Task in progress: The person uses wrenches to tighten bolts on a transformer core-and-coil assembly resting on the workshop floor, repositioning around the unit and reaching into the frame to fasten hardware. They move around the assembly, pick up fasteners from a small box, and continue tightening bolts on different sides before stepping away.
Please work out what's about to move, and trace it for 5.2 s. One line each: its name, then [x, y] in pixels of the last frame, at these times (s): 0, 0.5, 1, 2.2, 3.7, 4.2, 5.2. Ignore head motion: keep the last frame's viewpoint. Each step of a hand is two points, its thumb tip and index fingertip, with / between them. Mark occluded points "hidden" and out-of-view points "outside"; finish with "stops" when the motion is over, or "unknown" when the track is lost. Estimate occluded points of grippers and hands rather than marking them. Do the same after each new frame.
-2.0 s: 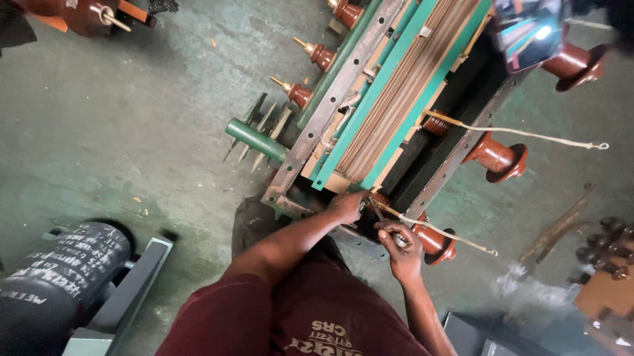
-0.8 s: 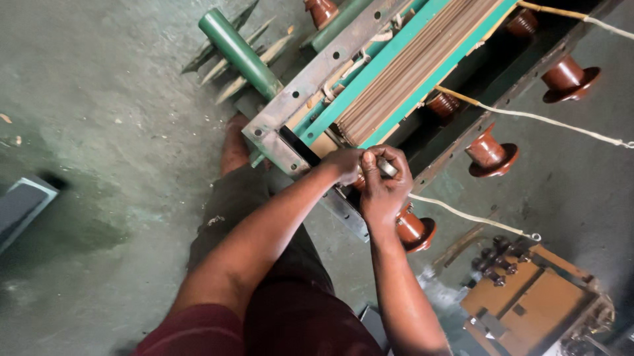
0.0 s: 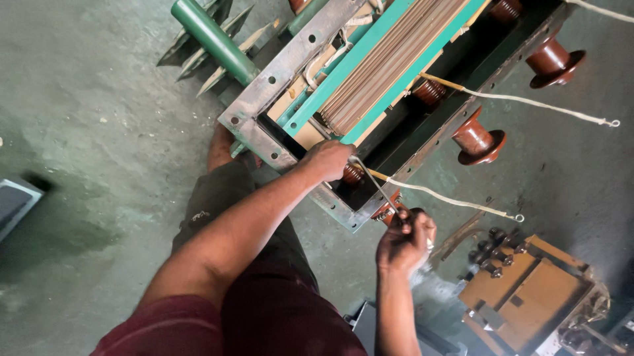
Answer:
long steel wrench with socket head: [382, 193] [376, 182] [381, 199] [379, 230] [387, 221] [387, 215] [388, 210]
left hand: [338, 166]/[350, 155] [349, 174]/[347, 150] [334, 171]/[344, 158] [316, 176]/[314, 169] stops
right hand: [419, 217]/[419, 222] [402, 210]/[401, 201] [424, 225]/[414, 221] [422, 266]/[402, 255] [437, 252]/[414, 241] [436, 245]/[415, 235] [433, 237]/[414, 227]

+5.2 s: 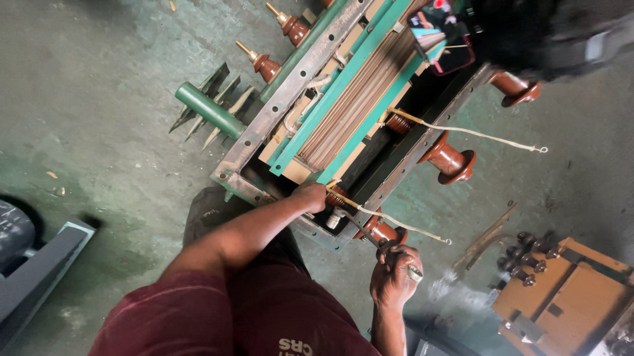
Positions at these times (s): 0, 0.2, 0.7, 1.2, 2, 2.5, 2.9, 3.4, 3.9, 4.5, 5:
long steel wrench with socket head: [371, 238] [372, 237] [372, 245] [372, 264] [365, 268] [370, 267] [373, 265] [348, 224] [345, 227] [340, 219] [313, 193]
left hand: [318, 202]/[316, 199] [318, 205]/[315, 200] [315, 205]/[304, 197] [301, 207]/[291, 196] [284, 198]/[270, 191] [284, 196]/[274, 193] [280, 193]/[278, 192] [276, 195]/[292, 174] [297, 200]/[307, 183] [312, 204]/[321, 180] [316, 194]/[333, 174]
right hand: [410, 261]/[396, 251] [409, 261]/[395, 250] [408, 260]/[399, 259] [404, 289]/[388, 284] [388, 295]/[373, 290] [393, 295]/[376, 287] [397, 295]/[379, 286] [369, 248]/[358, 243] [376, 242]/[375, 241] [357, 227]/[361, 231] [300, 194]/[309, 190]

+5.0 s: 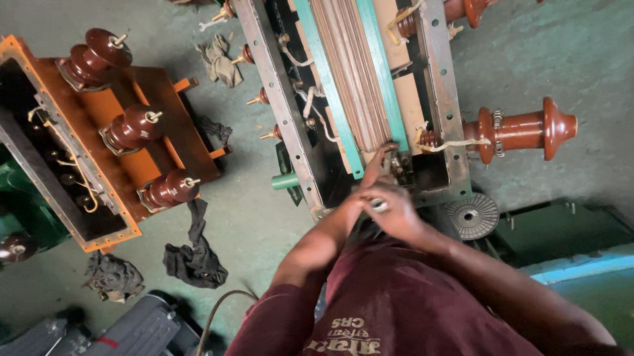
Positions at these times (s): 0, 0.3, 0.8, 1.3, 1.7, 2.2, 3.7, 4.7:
long steel wrench with socket head: [386, 180] [454, 164] [385, 177] [468, 149] [457, 155] [451, 150] [455, 158] [451, 161]
left hand: [405, 168]/[403, 139] [412, 173]/[404, 147] [405, 168]/[399, 143] [414, 161]/[408, 139] [410, 160]/[407, 142] [408, 162]/[404, 137] [413, 158]/[408, 153] [392, 173]/[397, 148]
right hand: [360, 203]/[362, 195] [477, 159]/[479, 158] [359, 198]/[364, 192] [499, 145]/[506, 145] [485, 157]/[493, 158] [469, 140]/[476, 139] [512, 152]/[515, 165] [516, 155]/[509, 169]

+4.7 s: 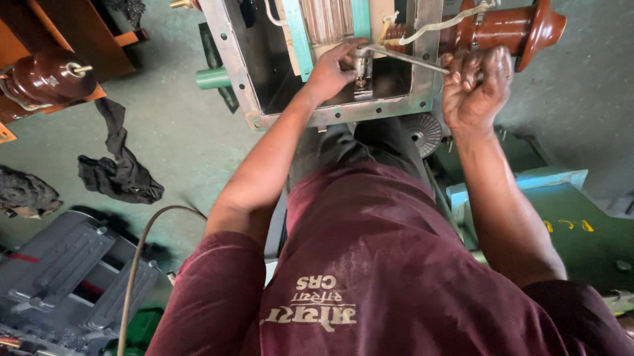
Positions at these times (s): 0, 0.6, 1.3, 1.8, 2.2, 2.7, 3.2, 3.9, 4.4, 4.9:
long steel wrench with socket head: [421, 62] [419, 73] [436, 70] [360, 110] [246, 157] [223, 263] [223, 294] [207, 312] hidden hidden
left hand: [353, 75]/[364, 42] [373, 78]/[370, 52] [383, 64]/[375, 36] [321, 146]/[320, 140] [272, 183]/[278, 180] [245, 256]/[251, 253] [214, 294]/[221, 289] [220, 298]/[225, 292] [204, 273]/[209, 274] [102, 207]/[103, 208]
right hand: [495, 57]/[482, 75] [463, 62]/[462, 75] [502, 73]/[496, 92] [437, 39]/[423, 38] [392, 52]/[395, 41] [267, 107]/[273, 97] [313, 137]/[323, 119] [299, 161]/[307, 149] [191, 113]/[202, 106] [139, 33]/[149, 31]

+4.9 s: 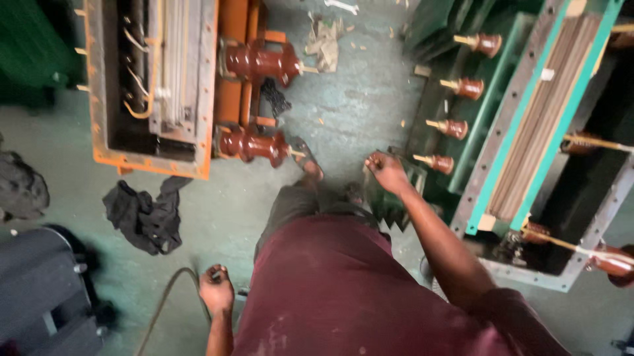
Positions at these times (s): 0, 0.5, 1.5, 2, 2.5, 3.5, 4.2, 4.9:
steel open-end spanner: hidden hidden hidden hidden hidden outside [406, 183] [404, 224]
left hand: [223, 266]/[218, 267] [239, 107]/[233, 102] outside [290, 11]/[279, 11] [294, 3]/[287, 3] outside [410, 124]/[416, 125] [417, 225]/[404, 230]
right hand: [367, 163]/[370, 163] [391, 111]/[394, 113] outside unknown

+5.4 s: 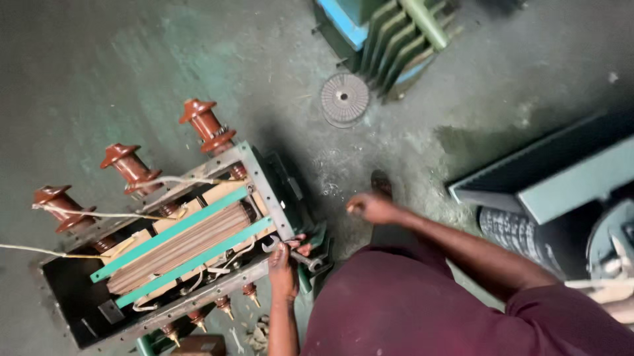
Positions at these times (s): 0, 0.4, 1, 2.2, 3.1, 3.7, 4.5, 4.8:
steel open-end spanner: [294, 255] [303, 250] [281, 175] [238, 156] [142, 82] [58, 119] [14, 198] [25, 226]
small metal fasteners: hidden hidden hidden [250, 46] outside [18, 49] outside outside
left hand: [281, 247]/[296, 248] [294, 233]/[307, 235] [281, 163]/[291, 166] [243, 138]/[253, 138] [136, 70]/[146, 69] [51, 109]/[61, 107] [1, 197]/[8, 189] [13, 229]/[14, 225]
right hand: [351, 207]/[350, 207] outside unknown

